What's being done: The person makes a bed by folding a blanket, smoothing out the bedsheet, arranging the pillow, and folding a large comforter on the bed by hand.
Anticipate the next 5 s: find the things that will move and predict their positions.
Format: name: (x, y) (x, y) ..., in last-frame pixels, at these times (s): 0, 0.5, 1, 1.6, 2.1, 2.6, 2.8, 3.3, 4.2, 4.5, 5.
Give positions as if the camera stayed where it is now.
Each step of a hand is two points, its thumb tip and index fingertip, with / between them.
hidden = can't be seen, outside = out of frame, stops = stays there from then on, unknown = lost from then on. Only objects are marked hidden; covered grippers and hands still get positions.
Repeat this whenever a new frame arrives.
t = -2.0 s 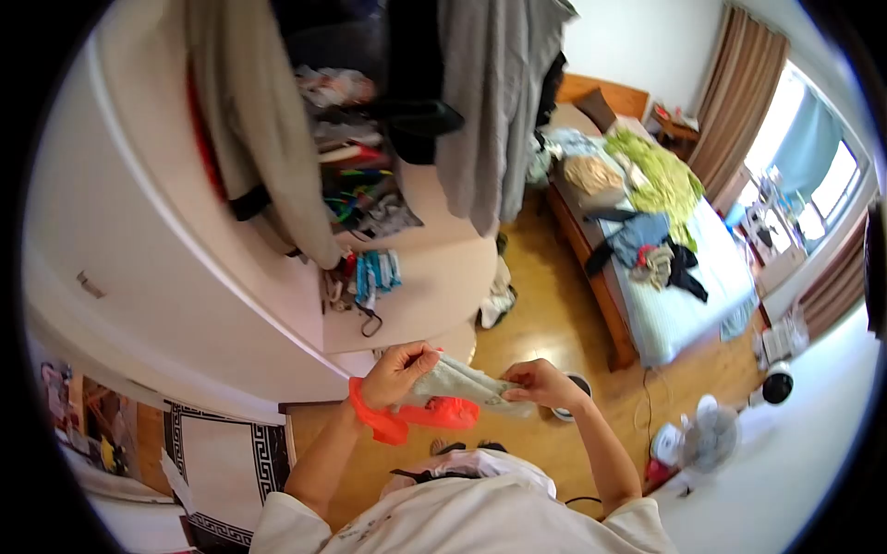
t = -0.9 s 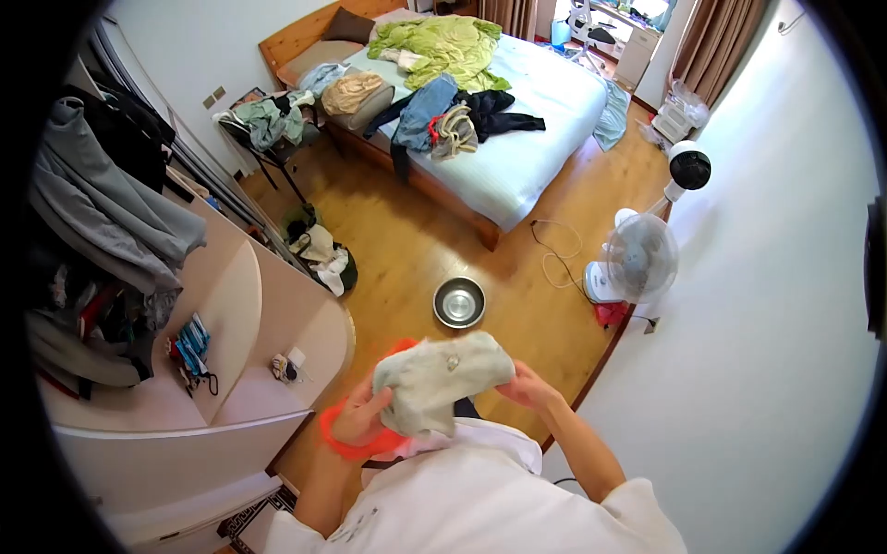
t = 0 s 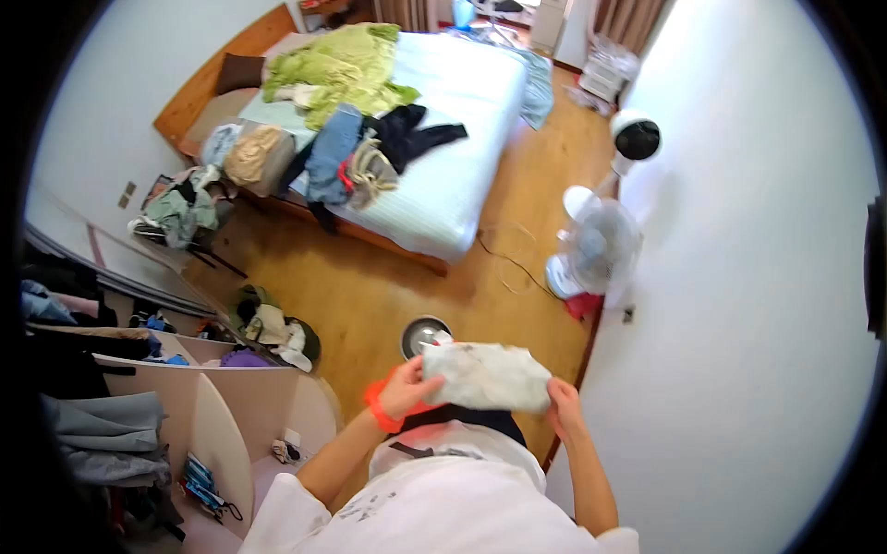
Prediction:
pale grey cleaning cloth: (485, 377) (528, 300) (609, 233) (616, 152) (620, 115) (584, 25) (593, 25) (592, 10) (578, 49) (574, 58) (588, 98)
red plastic bag: (388, 402) (451, 274) (588, 208) (585, 137) (568, 54) outside outside outside (552, 46) (557, 62) (559, 106)
thin mattress with pale green sheet: (535, 86) (535, 86) (535, 86) (535, 86) (535, 86) (535, 86) (535, 86) (535, 86) (535, 86) (535, 86) (513, 71)
left hand: (446, 382)/(449, 364) (524, 303)/(517, 272) (576, 231)/(580, 205) (581, 128)/(582, 131) (559, 50)/(566, 56) outside outside outside (586, 47)/(584, 50) (574, 60)/(573, 62) (548, 109)/(551, 111)
right hand: (550, 382)/(539, 380) (568, 319)/(563, 320) (642, 251)/(639, 237) (647, 171)/(644, 170) (625, 109)/(622, 112) (581, 24)/(578, 19) (570, 11)/(568, 11) (573, 1)/outside (570, 54)/(569, 57) (553, 91)/(557, 95) (538, 84)/(541, 91)

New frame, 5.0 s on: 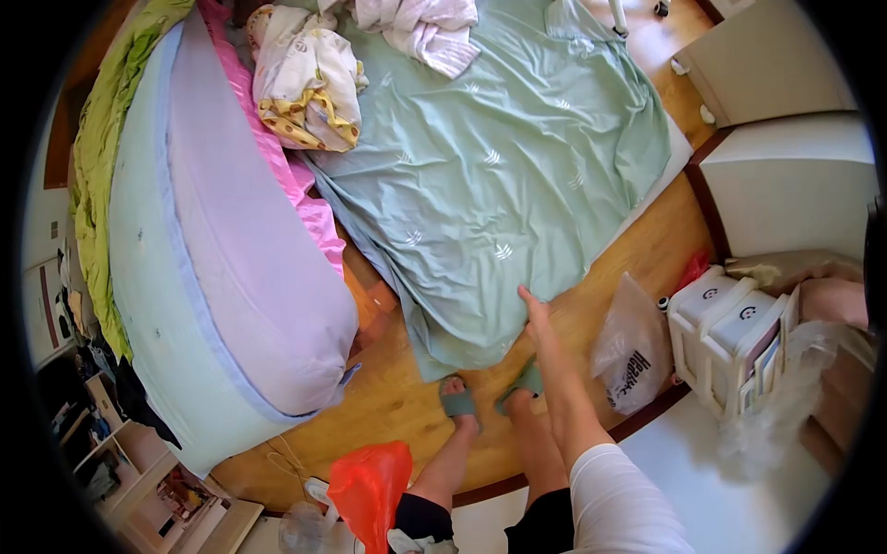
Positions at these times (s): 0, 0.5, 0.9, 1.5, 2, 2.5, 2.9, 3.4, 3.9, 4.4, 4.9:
pale grey cleaning cloth: (420, 544) outside (200, 510) hidden hidden hidden hidden hidden hidden hidden hidden
red plastic bag: (370, 488) (367, 541) (200, 414) (156, 154) outside (101, 115) (114, 106) hidden hidden hidden hidden
thin mattress with pale green sheet: (485, 180) (483, 93) (414, 16) outside outside outside (381, 5) outside stops
left hand: (458, 379)/(462, 385) outside (114, 507)/(142, 507) unknown
right hand: (519, 287)/(527, 291) (538, 146)/(511, 165) outside unknown

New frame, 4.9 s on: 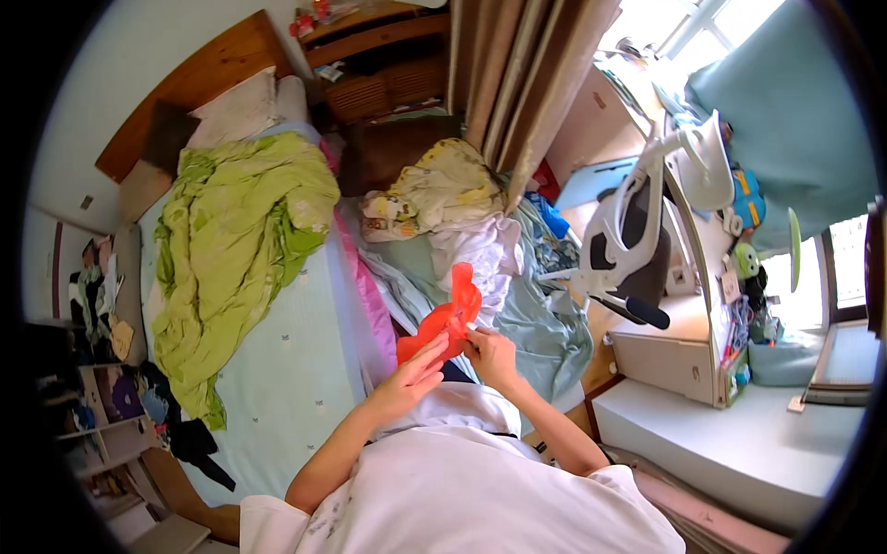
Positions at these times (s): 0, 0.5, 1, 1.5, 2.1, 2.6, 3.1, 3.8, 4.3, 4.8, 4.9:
pale grey cleaning cloth: (471, 346) (509, 358) (617, 327) (729, 279) (634, 332) (637, 313) (637, 313) (637, 313) hidden hidden hidden
red plastic bag: (446, 321) (497, 324) (599, 327) (688, 279) (639, 280) (639, 280) (639, 280) (639, 280) hidden hidden hidden
lime green comforter with pale pink underside: (236, 249) (236, 249) (236, 249) (236, 249) (236, 249) (236, 249) (236, 249) (236, 249) (236, 249) (219, 277) (216, 277)
left hand: (439, 372)/(446, 339) (397, 375)/(405, 363) (416, 370)/(424, 360) (431, 370)/(437, 361) (418, 395)/(420, 383) (395, 400)/(396, 389) (346, 419)/(345, 408) (298, 409)/(296, 400) (286, 370)/(284, 366) (281, 362)/(280, 362) (277, 363)/(273, 360)
right hand: (466, 342)/(468, 339) (510, 337)/(514, 340) (685, 319)/(677, 322) (745, 268)/(745, 270) (653, 324)/(663, 310) (606, 321)/(609, 310) (497, 379)/(494, 375) (440, 334)/(438, 329) (257, 243)/(250, 230) (222, 241)/(225, 237) (214, 236)/(219, 235)

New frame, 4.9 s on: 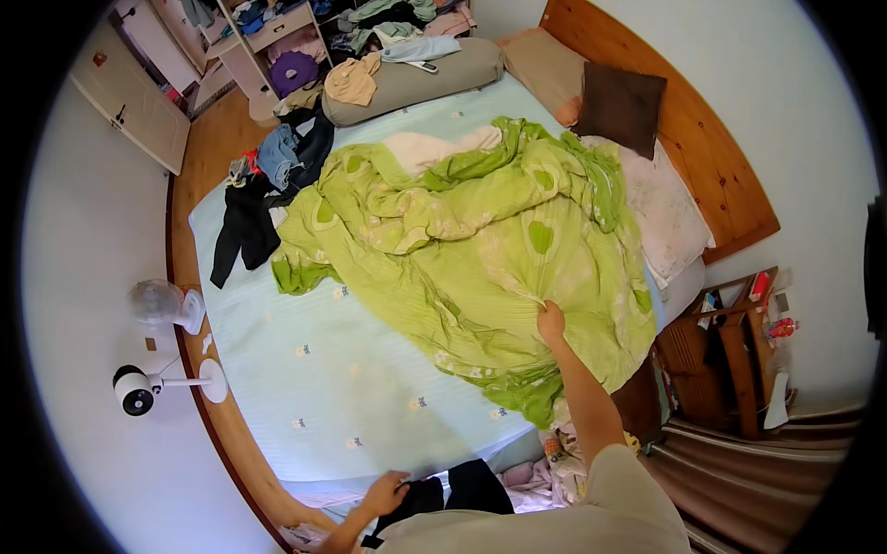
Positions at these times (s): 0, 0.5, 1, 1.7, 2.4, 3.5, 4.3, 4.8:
lime green comforter with pale pink underside: (471, 252) (470, 294) (463, 299) (471, 311) (448, 338) (417, 374) (371, 353) (329, 364)
orange and cream blanket: hidden hidden hidden hidden (496, 353) (496, 353) (475, 375) (537, 415)
left hand: (407, 488)/(407, 475) (444, 329)/(437, 305) (422, 406)/(423, 392) (563, 309)/(532, 286) (420, 279)/(424, 278) (487, 369)/(460, 344) (417, 522)/(416, 493) (187, 440)/(180, 393)
right hand: (540, 306)/(541, 309) (421, 502)/(426, 501) (595, 324)/(619, 314) (512, 503)/(502, 500) (541, 536)/(527, 521) outside (489, 413)/(514, 395) (683, 426)/(681, 404)

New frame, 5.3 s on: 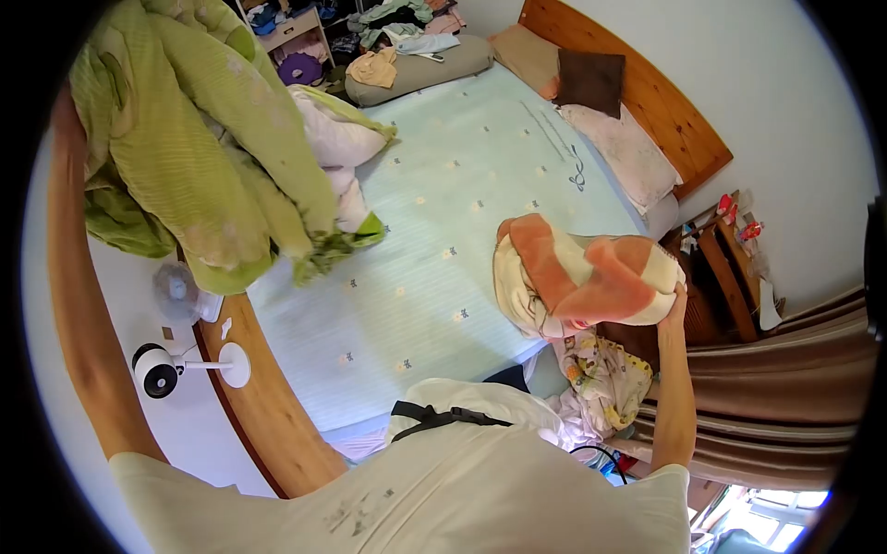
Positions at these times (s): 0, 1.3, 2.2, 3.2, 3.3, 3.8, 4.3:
lime green comforter with pale pink underside: (215, 152) (336, 217) stops
orange and cream blanket: (582, 280) (469, 281) (462, 300) (461, 307) (461, 309) (464, 315) (477, 321)
left hand: (121, 67)/(118, 64) (454, 315)/(430, 302) (440, 306)/(438, 296) (440, 301)/(437, 293) (441, 302)/(437, 293) (437, 302)/(431, 295) (550, 364)/(564, 361)
right hand: (674, 281)/(669, 269) (505, 268)/(487, 254) (489, 180)/(489, 178) (476, 232)/(475, 231) (478, 229)/(478, 229) (547, 264)/(549, 266) (555, 373)/(553, 373)

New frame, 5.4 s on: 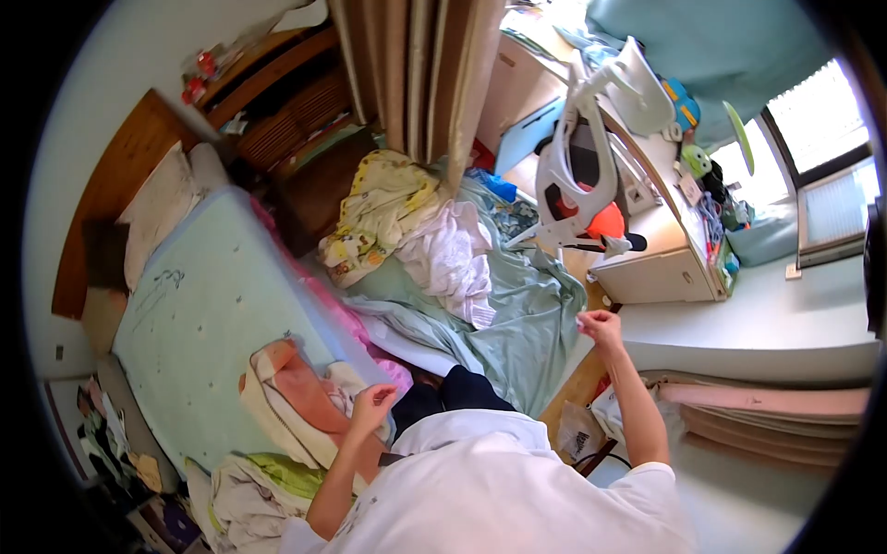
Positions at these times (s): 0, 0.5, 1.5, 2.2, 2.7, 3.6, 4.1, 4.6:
red plastic bag: (604, 222) (604, 222) (621, 191) (616, 190) (616, 196) (530, 286) hidden hidden
orange and cream blanket: (305, 402) (305, 402) (305, 402) (305, 402) (305, 402) (305, 402) (288, 414) (314, 381)
left hand: (394, 396)/(394, 388) (430, 397)/(429, 386) (634, 199)/(632, 190) (625, 208)/(616, 185) (504, 302)/(503, 288) (313, 451)/(293, 463) (286, 454)/(275, 450) (270, 446)/(278, 434)
right hand: (581, 315)/(583, 318) (636, 226)/(643, 226) (632, 211)/(629, 209) (607, 206)/(608, 211) (617, 212)/(616, 206) (344, 390)/(340, 389) (269, 425)/(279, 419) (209, 417)/(227, 418)

